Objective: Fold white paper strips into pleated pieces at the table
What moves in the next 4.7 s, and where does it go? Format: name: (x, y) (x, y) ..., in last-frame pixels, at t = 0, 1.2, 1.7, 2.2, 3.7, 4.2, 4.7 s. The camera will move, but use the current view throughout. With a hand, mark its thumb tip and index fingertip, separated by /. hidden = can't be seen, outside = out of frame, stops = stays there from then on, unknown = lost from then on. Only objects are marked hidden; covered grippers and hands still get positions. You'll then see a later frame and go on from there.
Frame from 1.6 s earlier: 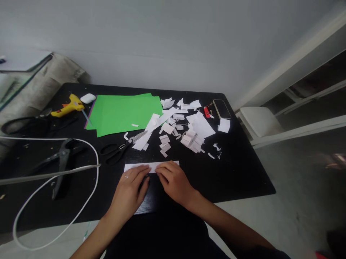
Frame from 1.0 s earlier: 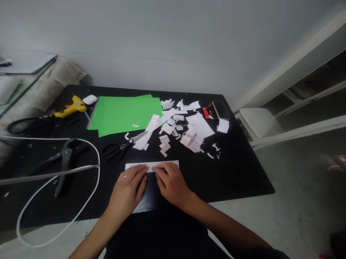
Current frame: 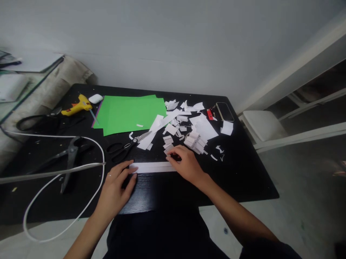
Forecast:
long folded white paper strip: (155, 167) (161, 155) (165, 154) (163, 153) (168, 162) stops
left hand: (135, 175)/(137, 170) (156, 143)/(152, 135) (161, 153)/(163, 152) (159, 147)/(153, 140) (162, 156)/(164, 151) (163, 154)/(163, 156) (162, 154)/(161, 157)
right hand: (168, 158)/(166, 155) (164, 162)/(159, 152) (168, 158)/(168, 158) (169, 155)/(171, 151) (168, 153)/(169, 150) (168, 153)/(168, 151) (164, 159)/(165, 160)

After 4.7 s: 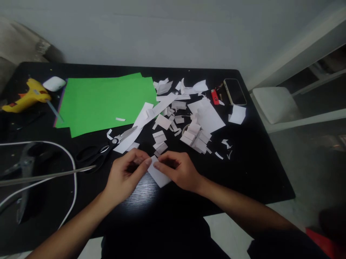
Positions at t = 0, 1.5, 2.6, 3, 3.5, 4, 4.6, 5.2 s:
long folded white paper strip: (159, 172) (143, 158) (143, 168) (143, 169) (144, 171) (140, 192) (141, 200) (142, 212)
left hand: (150, 160)/(149, 163) (127, 147)/(126, 152) (126, 169)/(125, 177) (126, 170)/(124, 184) (128, 175)/(124, 184) (141, 189)/(138, 197) (144, 181)/(145, 189) (147, 177)/(143, 187)
right hand: (152, 168)/(154, 167) (158, 160)/(168, 150) (156, 158)/(157, 163) (155, 158)/(159, 165) (155, 159)/(158, 164) (148, 177)/(153, 180) (147, 179)/(152, 182) (147, 192)/(153, 190)

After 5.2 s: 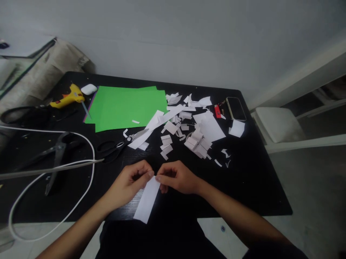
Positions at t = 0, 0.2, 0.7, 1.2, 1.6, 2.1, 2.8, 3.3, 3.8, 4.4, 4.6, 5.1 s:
long folded white paper strip: (147, 199) (146, 191) (161, 183) (162, 188) (167, 173) (164, 163) (162, 160) (161, 161) (161, 162) (159, 162) (157, 163) (161, 154)
small folded white paper piece: (168, 150) (168, 150) (168, 150) (167, 149) (162, 148) (157, 143) (164, 149) (164, 150) (164, 151) (165, 152) (165, 153) (167, 151)
left hand: (154, 171)/(149, 180) (149, 164)/(145, 174) (159, 155)/(159, 160) (165, 155)/(167, 152) (160, 152)/(162, 149) (159, 146)/(153, 138) (162, 150)/(159, 140) (164, 152)/(160, 143) (164, 153)/(161, 147) (164, 155)/(164, 149) (164, 155)/(167, 149) (165, 158)/(165, 148)
right hand: (154, 182)/(158, 183) (157, 173)/(162, 177) (163, 166)/(167, 169) (164, 168)/(166, 168) (170, 157)/(170, 152) (167, 154)/(172, 151) (167, 156)/(169, 147) (166, 154)/(167, 150) (167, 154)/(168, 150) (166, 156)/(169, 155) (165, 157)/(168, 155) (167, 153)/(171, 154)

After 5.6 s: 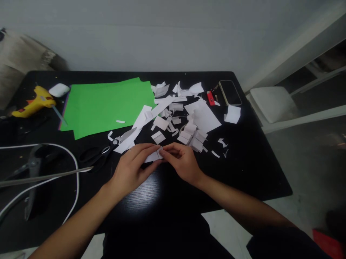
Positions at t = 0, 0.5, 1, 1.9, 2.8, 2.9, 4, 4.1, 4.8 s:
long folded white paper strip: (153, 156) (147, 152) (146, 147) (149, 143) (160, 149) (163, 149) (156, 164) (153, 167) (158, 157)
left hand: (158, 160)/(160, 147) (150, 150)/(145, 140) (157, 156)/(143, 139) (153, 153)/(140, 144) (151, 157)/(159, 154) (152, 160)/(157, 154) (154, 156)/(150, 149) (155, 157)/(149, 151) (156, 157)/(154, 158)
right hand: (158, 153)/(160, 152) (160, 150)/(162, 149) (162, 147)/(165, 145) (157, 156)/(162, 148) (165, 145)/(160, 144) (163, 148)/(163, 141) (158, 156)/(159, 151) stops

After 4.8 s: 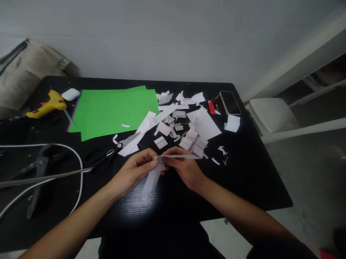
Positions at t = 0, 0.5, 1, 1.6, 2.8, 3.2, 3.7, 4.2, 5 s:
long folded white paper strip: (161, 161) (160, 163) (161, 160) (166, 154) (161, 160) (156, 165) (155, 156) (152, 151) (152, 166)
small folded white paper piece: (160, 163) (160, 165) (161, 162) (164, 155) (158, 157) (153, 161) (158, 160) (156, 161) (154, 163)
left hand: (159, 161)/(156, 162) (160, 162)/(157, 165) (161, 163)/(160, 166) (156, 162)/(162, 162) (154, 159)/(154, 166) (149, 161)/(148, 162) (156, 159)/(153, 157) (156, 162)/(152, 161) (155, 164)/(154, 160)
right hand: (162, 159)/(164, 156) (161, 163)/(163, 158) (163, 158)/(166, 156) (166, 154)/(167, 149) (161, 167)/(163, 153) (164, 165)/(158, 158) (160, 167)/(157, 164) (159, 166)/(162, 157) (159, 169)/(159, 162)

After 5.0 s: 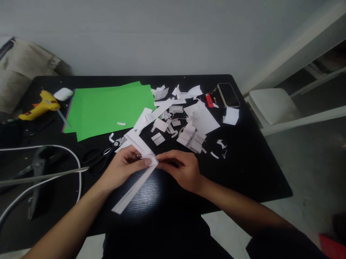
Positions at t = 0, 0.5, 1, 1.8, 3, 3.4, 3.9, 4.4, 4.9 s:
long folded white paper strip: (149, 163) (149, 164) (150, 164) (159, 169) (160, 170) (159, 171) (158, 166) (160, 168) (157, 167)
small folded white paper piece: (151, 160) (151, 162) (152, 162) (156, 156) stops
left hand: (152, 160)/(151, 157) (153, 164)/(152, 161) (153, 165)/(153, 162) (153, 159)/(152, 159) (153, 159)/(149, 161) (153, 159)/(149, 160) (154, 159)/(152, 160) (156, 158)/(150, 170) (155, 157)/(156, 155)
right hand: (156, 166)/(155, 159) (156, 166)/(155, 162) (156, 167)/(156, 160) (158, 156)/(161, 154) (158, 156)/(161, 153) (158, 156)/(161, 153) (158, 155)/(162, 153) (159, 152)/(163, 151) (157, 157)/(159, 153)

